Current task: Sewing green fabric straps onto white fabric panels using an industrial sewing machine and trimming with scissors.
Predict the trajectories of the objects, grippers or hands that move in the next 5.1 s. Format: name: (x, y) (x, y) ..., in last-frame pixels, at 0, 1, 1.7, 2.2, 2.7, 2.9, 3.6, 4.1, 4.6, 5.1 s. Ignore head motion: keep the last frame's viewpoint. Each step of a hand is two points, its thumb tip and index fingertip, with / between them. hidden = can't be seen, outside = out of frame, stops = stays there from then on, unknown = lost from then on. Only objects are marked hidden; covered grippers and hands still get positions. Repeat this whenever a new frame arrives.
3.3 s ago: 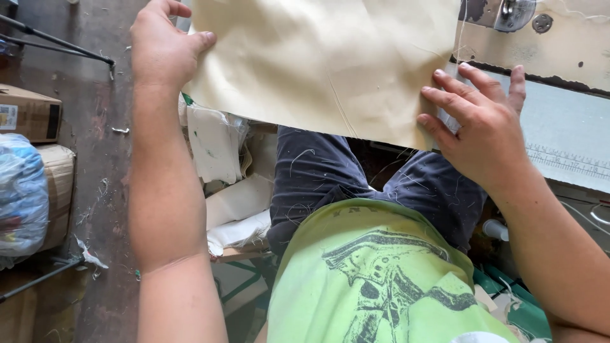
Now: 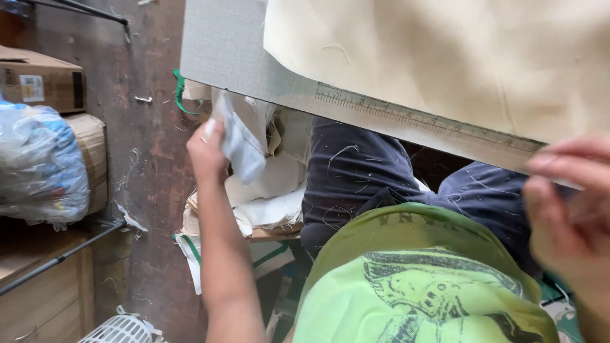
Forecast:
white hemmed fabric piece: (238, 138) (559, 238) (557, 213) (534, 44) (486, 17) (474, 18) (476, 36) (452, 48) (447, 46) (477, 48)
left hand: (229, 122)/(231, 126) (276, 216)/(268, 190) (416, 198)/(412, 177) outside outside outside outside (583, 142)/(583, 131) (561, 129)/(567, 110) outside/(258, 31)
right hand: (518, 199)/(505, 180) outside outside outside outside (609, 133)/outside (608, 150)/outside outside outside (602, 131)/(601, 122)

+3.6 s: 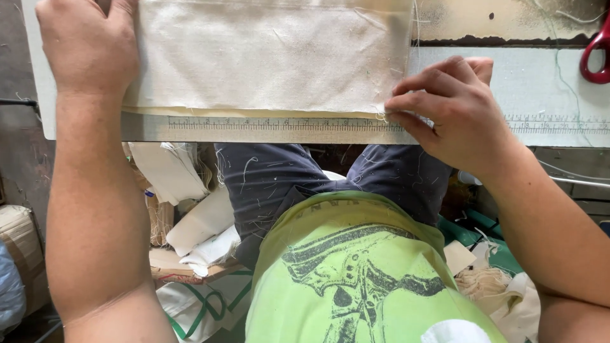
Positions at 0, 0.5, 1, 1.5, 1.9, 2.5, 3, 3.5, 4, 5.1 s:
large cream fabric panel with green strap: (257, 113) (257, 113) (257, 113) (257, 113) (257, 113) (257, 113) (257, 113) (257, 113) (257, 113) outside
white hemmed fabric piece: (267, 52) (250, 65) (243, 65) (275, 60) (273, 60) (271, 48) (263, 43) (234, 50) (243, 48) (241, 22)
left hand: outside/(114, 30) (369, 108)/(360, 101) (351, 103)/(343, 89) (115, 53)/(94, 87) (103, 61)/(97, 87) (117, 75)/(77, 42) (126, 85)/(89, 46) (359, 38)/outside (382, 46)/outside (388, 46)/outside
right hand: (388, 110)/(389, 107) (426, 93)/(400, 84) (414, 108)/(395, 93) (400, 97)/(397, 91) (396, 90)/(396, 89) (391, 95)/(396, 93) (395, 96)/(398, 93) (386, 105)/(388, 106) (388, 104)/(389, 103) (392, 40)/outside

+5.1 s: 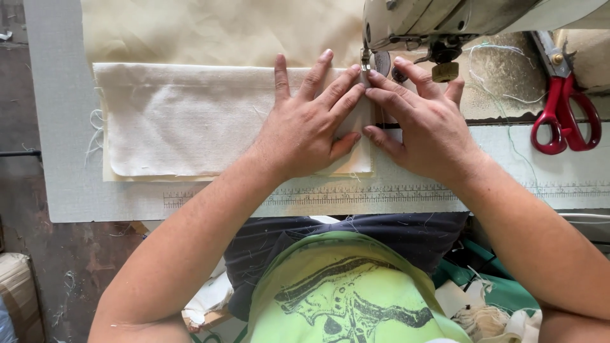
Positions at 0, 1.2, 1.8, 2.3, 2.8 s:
large cream fabric panel with green strap: (224, 33) (225, 44) (152, 158) (159, 160) (221, 28)
white hemmed fabric piece: (234, 119) (231, 110) (225, 115) (228, 115) (230, 91)
left hand: (362, 134)/(365, 80) (370, 155)/(367, 74) (348, 184)/(362, 77) (360, 128)/(364, 71) (360, 135)/(357, 59)
right hand: (366, 126)/(368, 90) (377, 164)/(370, 155) (367, 154)/(366, 152) (371, 168)/(368, 167) (373, 155)/(364, 147)

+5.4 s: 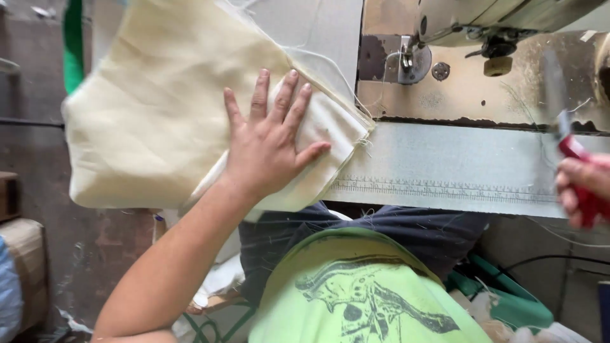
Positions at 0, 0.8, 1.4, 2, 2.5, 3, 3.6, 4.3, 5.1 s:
large cream fabric panel with green strap: (186, 100) (172, 121) (97, 145) (264, 198) (251, 173) (258, 189) (299, 194) (301, 209) (309, 199)
white hemmed fabric piece: (291, 152) (281, 169) (136, 163) (282, 116) (284, 107) (280, 121) (312, 114) (306, 140) (310, 135)
red-handled scissors: (567, 141) (333, 131) (589, 111) (602, 103) stops
left hand: (330, 143)/(308, 84) (311, 183)/(296, 117) (171, 207)/(183, 195) (214, 76)/(159, 12) (366, 213)/(361, 171) (313, 135)/(300, 66) (194, 71)/(151, 60) (189, 106)/(183, 107) (254, 126)/(230, 75)
right hand: (564, 161)/(561, 184) (355, 158)/(355, 169) (553, 149)/(570, 137) (439, 114)/(436, 96) (418, 72)/(420, 73) (476, 148)/(457, 133) (388, 222)/(382, 209) (397, 220)/(384, 211) (408, 154)/(431, 108)

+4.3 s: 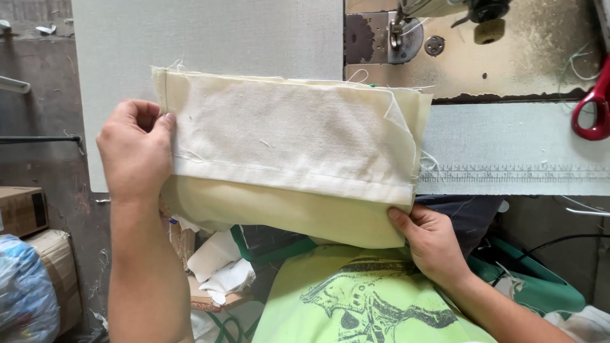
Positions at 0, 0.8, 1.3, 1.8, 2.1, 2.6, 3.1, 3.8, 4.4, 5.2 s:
large cream fabric panel with green strap: (291, 210) (294, 199) (295, 196) (292, 197) (293, 193) (285, 185) (265, 173) (274, 164) (273, 154) (263, 153)
white hemmed fabric piece: (291, 138) (291, 133) (290, 131) (288, 130) (285, 126) (278, 116) (266, 105) (269, 91) (267, 74) (266, 73)
left hand: (169, 114)/(163, 116) (233, 129)/(205, 79) (235, 130)/(205, 79) (233, 129)/(202, 77) (233, 127)/(200, 77) (224, 112)/(193, 64) (383, 119)/(387, 69) (389, 127)/(388, 54) (389, 116)/(390, 41) (379, 133)/(382, 118)
right hand: (392, 213)/(380, 204) (398, 144)/(416, 93) (411, 103)/(439, 75) (409, 99)/(421, 110) (398, 115)/(419, 91) (396, 106)/(407, 76) (391, 96)/(398, 66) (404, 89)/(416, 38) outside (405, 240)/(406, 252)

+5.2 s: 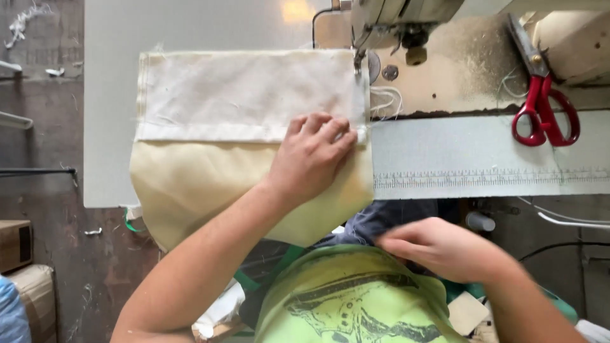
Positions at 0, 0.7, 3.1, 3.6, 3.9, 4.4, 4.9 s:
large cream fabric panel with green strap: (248, 167) (252, 170) (241, 88) (202, 116) (205, 117) (195, 124) (200, 135)
white hemmed fabric piece: (250, 97) (255, 100) (236, 8) (177, 55) (177, 66) (154, 80) (147, 95)
red-handled scissors: (540, 84) (540, 84) (540, 84) (543, 77) (548, 77) (481, 214) (377, 226)
left hand: (351, 145)/(353, 133) (351, 145)/(348, 142) (362, 82)/(338, 25) (320, 101)/(281, 35) (333, 140)/(305, 82) (311, 173)/(307, 175) (317, 156)/(291, 91)
right hand: (384, 245)/(388, 259) (349, 229)/(349, 222) unknown

